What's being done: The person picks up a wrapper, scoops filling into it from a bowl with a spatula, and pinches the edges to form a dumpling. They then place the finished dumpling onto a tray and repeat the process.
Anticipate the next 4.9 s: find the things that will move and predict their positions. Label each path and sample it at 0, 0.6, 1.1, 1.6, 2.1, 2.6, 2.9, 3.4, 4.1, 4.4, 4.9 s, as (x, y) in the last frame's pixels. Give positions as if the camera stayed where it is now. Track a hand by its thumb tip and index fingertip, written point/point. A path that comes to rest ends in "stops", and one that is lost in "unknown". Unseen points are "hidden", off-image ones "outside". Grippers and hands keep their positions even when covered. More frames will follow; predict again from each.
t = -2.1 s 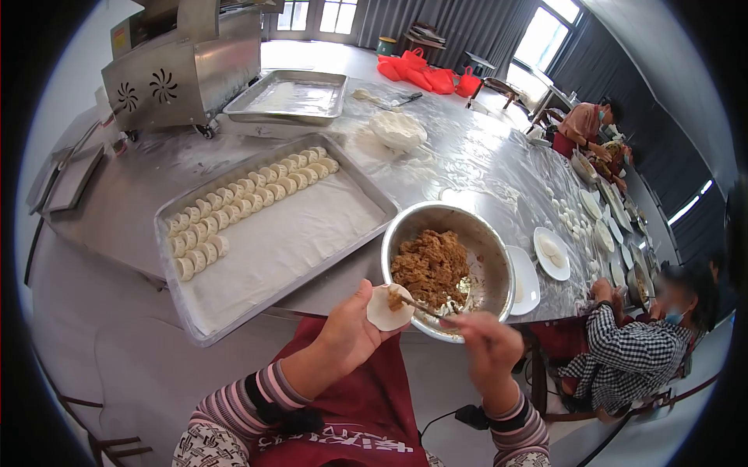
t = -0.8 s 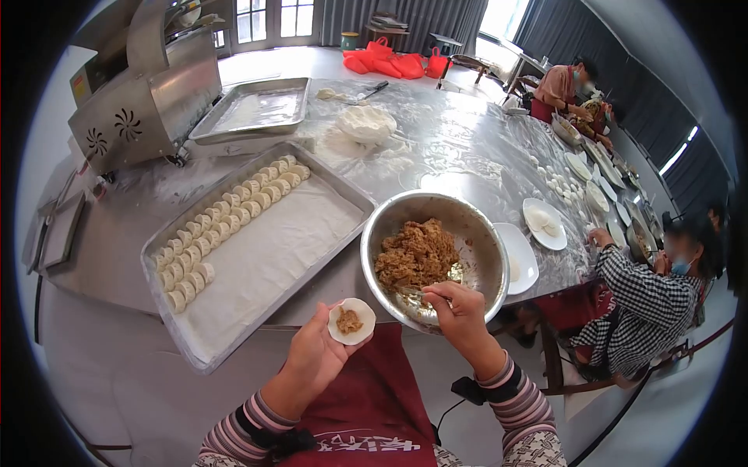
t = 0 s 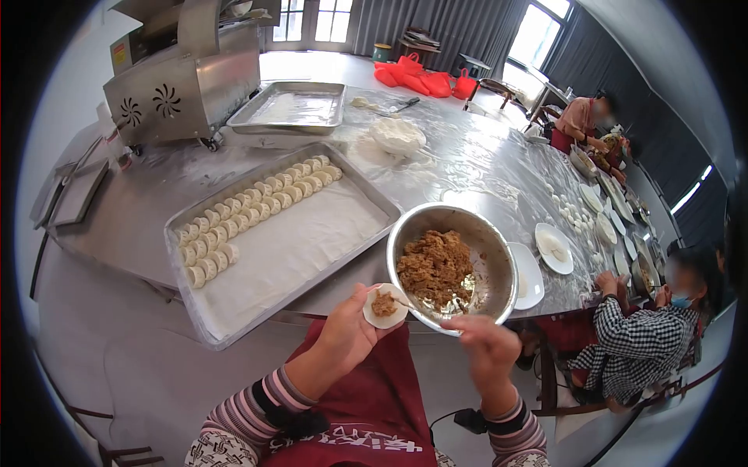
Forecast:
white dumpling wrapper / dumpling: (386, 306) (388, 316) (389, 321) (381, 316) (368, 328) (360, 346) (351, 354) (362, 354) stops
flat metal spatula: (428, 314) (436, 314) (426, 319) (448, 295) (442, 288) (446, 295) stops
left hand: (359, 281)/(393, 286) (362, 287)/(398, 296) (363, 285)/(402, 301) (357, 285)/(391, 298) (346, 303)/(377, 309) (336, 315)/(373, 326) (365, 366)/(370, 337) (368, 364)/(372, 337) (368, 362)/(370, 336) (368, 364)/(373, 342) (367, 358)/(366, 335)
right hand: (466, 325)/(459, 321) (474, 307)/(461, 306) (468, 303)/(456, 307) (491, 302)/(484, 299) (444, 304)/(447, 291) (376, 365)/(377, 356) (365, 352)/(369, 344) (372, 359)/(374, 342) (377, 357)/(382, 346) stops

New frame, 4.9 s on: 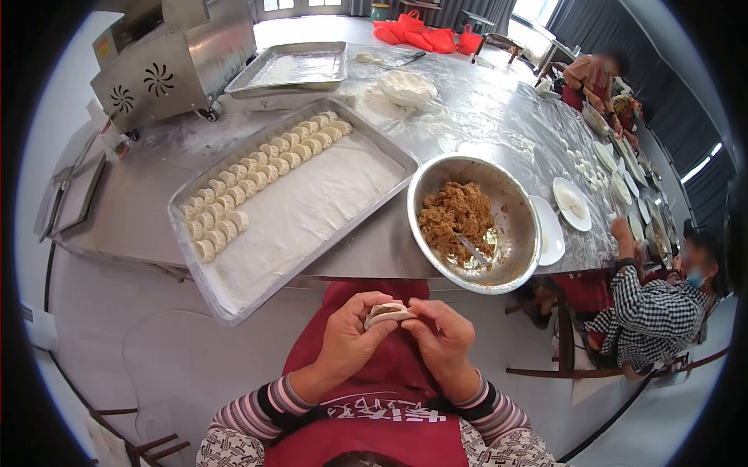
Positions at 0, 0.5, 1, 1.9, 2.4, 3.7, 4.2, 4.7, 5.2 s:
left hand: (393, 322)/(391, 297) (395, 325)/(401, 306) (387, 323)/(390, 299) (385, 322)/(392, 298) (393, 331)/(394, 292) (394, 332)/(397, 292) (395, 333)/(402, 314) (393, 330)/(394, 304) (389, 326)/(388, 296)
right hand: (405, 319)/(413, 307) (401, 325)/(410, 317) (397, 324)/(405, 306) (399, 320)/(406, 313) (402, 321)/(413, 315) (389, 333)/(393, 325) (377, 339)/(374, 327) (372, 339)/(368, 316) (371, 334)/(371, 309)

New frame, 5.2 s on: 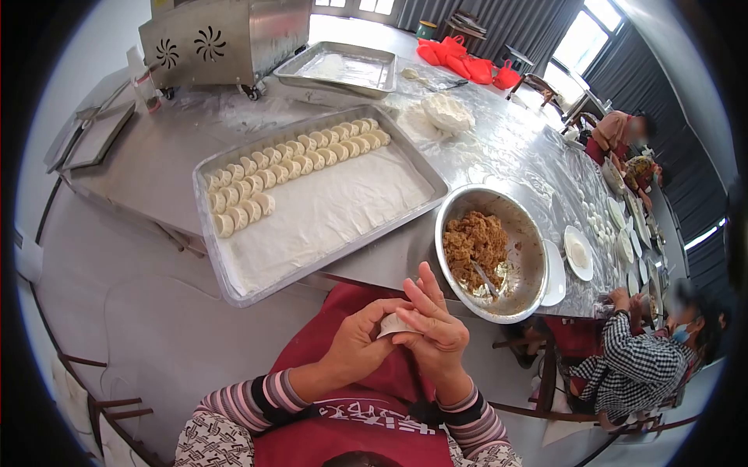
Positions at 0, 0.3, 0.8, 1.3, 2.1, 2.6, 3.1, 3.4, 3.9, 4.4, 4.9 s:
white dumpling wrapper / dumpling: (396, 325) (398, 321) (409, 318) (411, 319) (398, 324) (388, 318) (371, 317) (362, 311) (351, 308) (300, 304) (282, 188)
left hand: (408, 334)/(412, 305) (411, 330)/(416, 304) (422, 330)/(423, 302) (399, 308)/(426, 303) (379, 283)/(422, 311) (374, 279)/(419, 305) (354, 277)/(406, 300) (330, 273)/(389, 293) (320, 273)/(374, 288) (275, 266)/(327, 268) (251, 252)/(287, 255)
right hand: (390, 338)/(396, 314) (393, 334)/(403, 308) (412, 325)/(418, 301) (411, 323)/(416, 305) (403, 329)/(397, 321) (387, 343)/(383, 327) (372, 341)/(364, 320) (372, 329)/(374, 292) (349, 317)/(349, 286) (310, 310)/(290, 280) (283, 195)/(286, 186)

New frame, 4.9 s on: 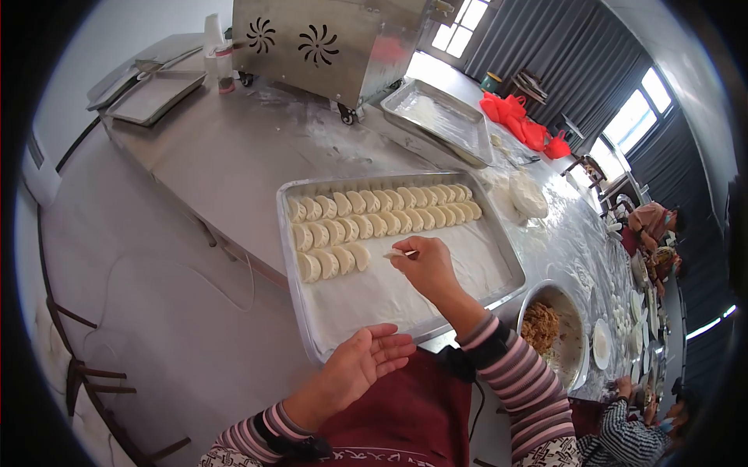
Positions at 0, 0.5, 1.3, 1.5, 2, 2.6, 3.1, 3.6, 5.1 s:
white dumpling wrapper / dumpling: (396, 253) (377, 251) stops
white dumpling wrapper / dumpling: hidden hidden hidden (578, 370) (578, 370) (569, 366) (580, 367) (562, 336) (542, 336)
left hand: (367, 326)/(397, 330) (372, 330)/(395, 328) (431, 378)/(437, 366) (466, 388)/(466, 376) unknown
right hand: (394, 261)/(397, 250) (375, 248)/(382, 246) (498, 390)/(502, 378) (528, 419)/(531, 412) (576, 375)/(577, 375) (575, 362)/(575, 361) (582, 360)/(584, 360) (556, 364)/(562, 359) (558, 385)/(567, 362)

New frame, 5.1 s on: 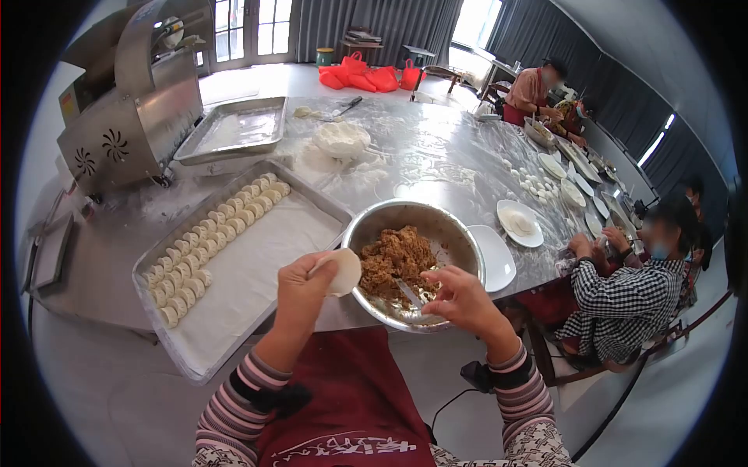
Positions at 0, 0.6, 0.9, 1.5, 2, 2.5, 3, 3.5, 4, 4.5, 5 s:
flat metal spatula: (411, 297) (415, 275) (398, 283) (403, 285) (422, 272) (383, 323) (403, 295) (402, 315) (368, 349) (393, 334) (396, 323)
white dumpling wrapper / dumpling: (339, 272) (319, 310) (326, 319) (326, 321) (360, 296) (362, 295) (330, 317) (356, 322) (343, 333) (339, 352) (337, 352)
left hand: (335, 264)/(341, 257) (316, 303)/(324, 301) (320, 312)/(329, 310) (318, 312)/(330, 308) (332, 275)/(365, 277) (332, 275)/(366, 272) (300, 298)/(332, 299) (332, 303)/(363, 304) (317, 313)/(348, 314) (309, 321)/(355, 327) (307, 321)/(351, 327)
right hand: (432, 305)/(425, 276) (418, 273)/(418, 268) (395, 282)/(395, 276) (406, 280)/(402, 279) (444, 259)/(433, 261) (405, 360)/(407, 350) (408, 293)/(406, 290) (419, 318)/(414, 310) (391, 384)/(390, 378) (425, 322)/(416, 323) (424, 308)/(416, 310)

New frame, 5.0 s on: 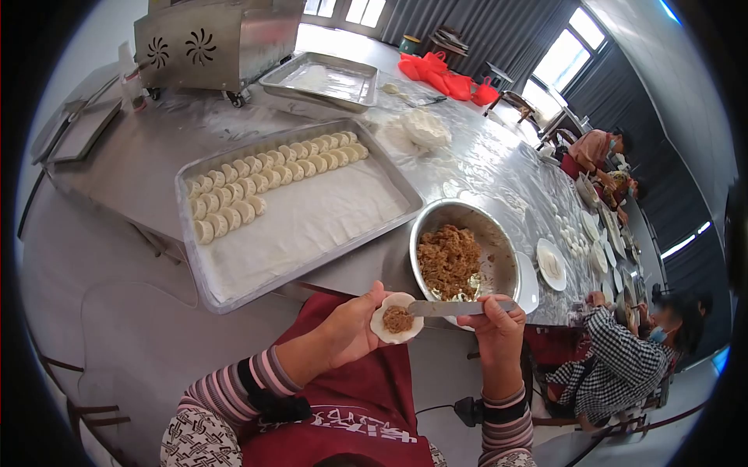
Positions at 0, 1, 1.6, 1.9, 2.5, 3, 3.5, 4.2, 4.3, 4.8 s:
flat metal spatula: (458, 308) (405, 327) (482, 262) (491, 264) stops
white dumpling wrapper / dumpling: (397, 319) (395, 295) (390, 311) (387, 324) (387, 357) (380, 348) stops
left hand: (376, 281)/(412, 300) (366, 266)/(401, 276) (369, 277)/(399, 294) (363, 286)/(396, 304) (381, 348)/(400, 342) (387, 355)/(390, 326) (388, 356)/(392, 336) (386, 360)/(394, 341) (387, 362)/(395, 345) (388, 355)/(390, 332)
right hand: (489, 301)/(481, 301) (424, 366)/(423, 359) (495, 265)/(492, 261) (494, 270)/(507, 258) (390, 372)/(396, 367) (383, 362)/(389, 344) (394, 357)/(402, 347) stops

